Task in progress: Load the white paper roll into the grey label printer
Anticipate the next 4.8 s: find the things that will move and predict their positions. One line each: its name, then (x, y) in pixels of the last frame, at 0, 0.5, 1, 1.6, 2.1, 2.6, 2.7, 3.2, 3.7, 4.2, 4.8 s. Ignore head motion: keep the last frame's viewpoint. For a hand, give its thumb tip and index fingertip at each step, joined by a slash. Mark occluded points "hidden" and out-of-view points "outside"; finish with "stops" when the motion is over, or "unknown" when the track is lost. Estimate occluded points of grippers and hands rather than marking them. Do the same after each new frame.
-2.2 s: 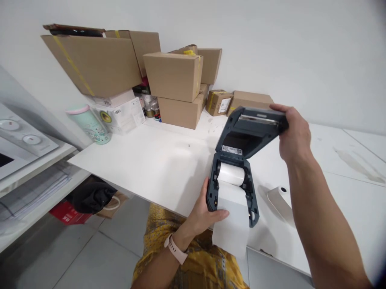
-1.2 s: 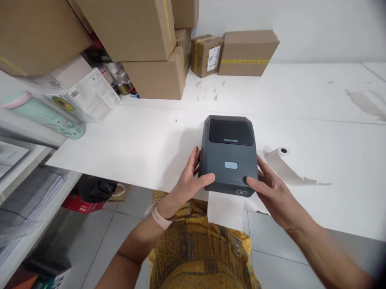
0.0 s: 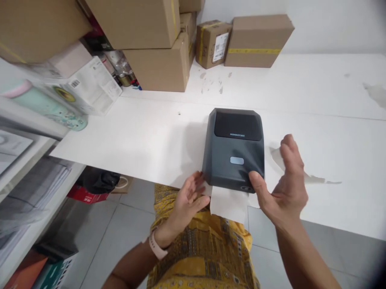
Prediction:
grey label printer: (235, 152) (231, 152) (233, 150) (232, 147) (234, 153) (241, 146) (246, 141) (236, 130) (234, 130) (232, 126) (234, 130)
wide white paper roll: (228, 140) (228, 140) (228, 140) (228, 140) (228, 140) (228, 140) (228, 140) (228, 140) (228, 140) (225, 140) (280, 131)
left hand: (208, 192)/(200, 169) (235, 197)/(231, 206) (232, 198)/(221, 211) (217, 187)/(199, 199) (208, 179)/(199, 155) (199, 171)/(198, 147) (200, 161)/(196, 141) (212, 144)/(208, 132) (208, 145)/(206, 129) stops
right hand: (250, 173)/(290, 142) (246, 165)/(236, 150) (245, 169)/(233, 162) (239, 166)/(231, 164) (264, 177)/(264, 159) unknown

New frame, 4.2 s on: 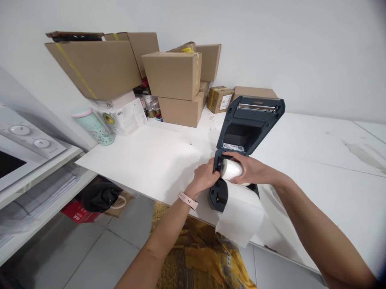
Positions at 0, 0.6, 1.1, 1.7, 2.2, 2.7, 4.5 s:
wide white paper roll: (232, 169) (276, 169) (268, 172) stops
narrow white paper roll: (286, 188) (286, 188) (286, 188) (244, 176) (233, 173) stops
left hand: (215, 172)/(216, 159) (215, 172)/(216, 158) (215, 172)/(216, 159) (216, 172)/(217, 158) (217, 172)/(216, 158) (216, 172)/(216, 159) (231, 205)/(211, 172)
right hand: (232, 179)/(224, 154) (271, 174)/(269, 158) (290, 185)/(283, 176) (246, 178)/(238, 168) (227, 177)/(223, 170) (232, 207)/(226, 190) (340, 105)/(320, 86)

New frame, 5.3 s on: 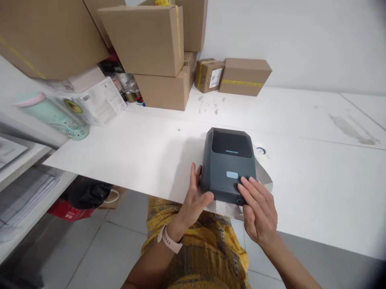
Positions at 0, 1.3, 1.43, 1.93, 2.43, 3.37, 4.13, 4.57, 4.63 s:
grey label printer: (229, 166) (229, 166) (229, 168) (229, 168) (228, 162) (237, 160) (228, 147) stops
left hand: (212, 192)/(191, 163) (221, 209)/(222, 219) (237, 209)/(237, 220) (237, 205)/(237, 222) (191, 195)/(202, 202) (204, 175)/(207, 161) (213, 159)/(207, 148) stops
right hand: (247, 204)/(240, 187) (246, 187)/(236, 175) (249, 188)/(236, 176) (249, 187)/(235, 176) (226, 192)/(228, 173) (275, 180)/(279, 154) (257, 114)/(282, 75) (261, 101)/(289, 61) (261, 102)/(290, 61)

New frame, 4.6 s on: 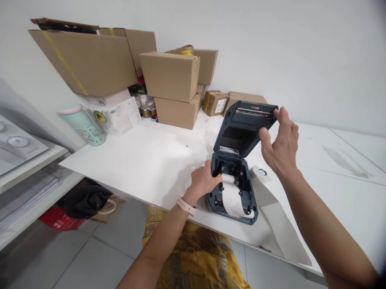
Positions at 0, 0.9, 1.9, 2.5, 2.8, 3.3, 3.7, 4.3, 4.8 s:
wide white paper roll: (261, 175) (261, 175) (261, 175) (263, 167) (231, 171) (226, 172) (230, 173) stops
narrow white paper roll: (228, 178) (229, 172) hidden hidden (284, 197) stops
left hand: (219, 175)/(213, 164) (212, 175)/(214, 163) (212, 174)/(213, 162) (212, 175)/(214, 162) (212, 175)/(215, 164) (212, 175)/(215, 163) (212, 174)/(214, 160) (218, 178)/(208, 162) (225, 190)/(211, 171)
right hand: (263, 131)/(283, 106) (229, 176)/(227, 170) (280, 186)/(282, 171) (249, 176)/(244, 155) (230, 183)/(224, 165) (222, 178)/(219, 163) (220, 209)/(219, 191) (220, 208)/(219, 193) (220, 213)/(219, 198)

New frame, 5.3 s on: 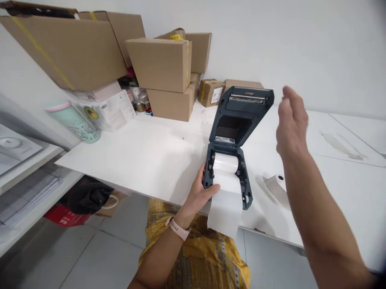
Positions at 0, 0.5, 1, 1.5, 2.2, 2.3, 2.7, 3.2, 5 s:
grey label printer: (230, 154) (235, 166) (233, 175) (233, 159) (231, 169) (231, 169) (230, 172) (230, 170) (230, 159)
left hand: (221, 183)/(207, 162) (201, 178)/(188, 162) (248, 166)/(250, 141) (243, 173)/(250, 169) (210, 180)/(211, 178) (201, 195)/(205, 203) (228, 206)/(220, 222) (224, 207)/(210, 221) (207, 157)/(208, 150)
right hand: (283, 101)/(283, 91) (266, 180)/(253, 163) (238, 174)/(227, 166) (227, 183)/(213, 177) (249, 179)/(244, 161) (253, 183)/(250, 164) (245, 187)/(236, 176) (244, 188)/(232, 179) (281, 129)/(298, 97)

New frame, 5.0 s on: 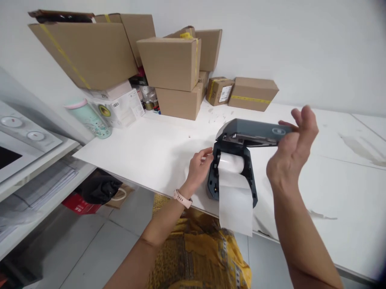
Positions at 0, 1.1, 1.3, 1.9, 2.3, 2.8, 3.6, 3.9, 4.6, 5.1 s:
wide white paper roll: (231, 164) (226, 162) (227, 162) (240, 160) (251, 138) (271, 147) (268, 161) stops
narrow white paper roll: (286, 185) (286, 185) (286, 185) (286, 185) (286, 185) (286, 185) (286, 185) (291, 185) (236, 166) (227, 166)
left hand: (212, 156)/(213, 149) (213, 165)/(214, 158) (213, 165)/(215, 158) (214, 165)/(215, 158) (214, 165)/(215, 158) (213, 165)/(216, 158) (213, 164)/(216, 157) stops
right hand: (290, 130)/(310, 97) (226, 170)/(221, 151) (228, 174)/(219, 153) (251, 172)/(229, 158) (260, 149)/(238, 131) (277, 159)/(256, 137) (293, 173)/(285, 165) (298, 182)/(282, 176) (225, 170)/(222, 164) (226, 177)/(221, 173)

